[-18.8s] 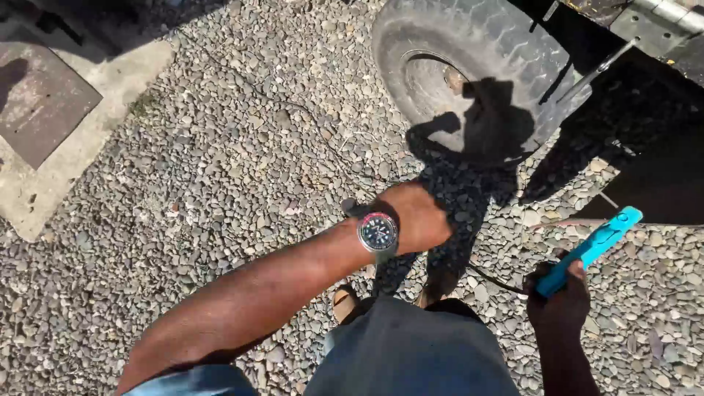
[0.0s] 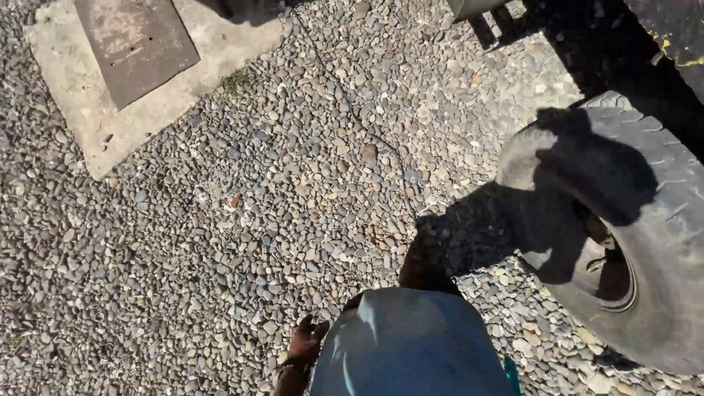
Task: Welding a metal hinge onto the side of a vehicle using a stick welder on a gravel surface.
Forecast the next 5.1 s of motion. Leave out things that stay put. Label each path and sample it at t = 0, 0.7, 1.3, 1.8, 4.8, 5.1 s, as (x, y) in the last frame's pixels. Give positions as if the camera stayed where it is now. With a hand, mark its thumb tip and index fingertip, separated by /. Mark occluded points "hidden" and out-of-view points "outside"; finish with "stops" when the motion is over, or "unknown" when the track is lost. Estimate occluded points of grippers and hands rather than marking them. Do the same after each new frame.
turquoise electrode holder with cable: hidden (460, 162) (376, 8) outside outside outside
left hand: (324, 318)/(308, 312) (307, 247)/(301, 249) (214, 64)/(208, 72) (247, 61)/(245, 61) outside outside

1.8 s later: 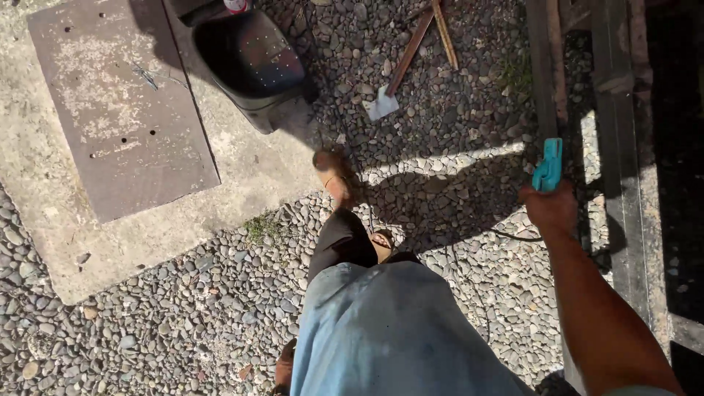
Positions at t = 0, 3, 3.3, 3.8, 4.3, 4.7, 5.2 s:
turquoise electrode holder with cable: (548, 171) outside outside outside outside outside outside
left hand: (303, 346)/(298, 327) outside outside outside outside outside outside
right hand: (523, 197)/(537, 192) outside outside outside outside outside outside

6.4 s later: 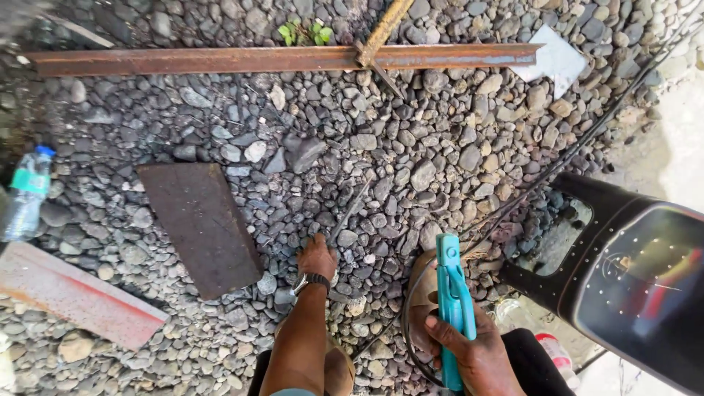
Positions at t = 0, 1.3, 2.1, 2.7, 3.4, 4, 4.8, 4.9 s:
bundle of welding rods: (345, 217) hidden hidden outside hidden hidden hidden hidden

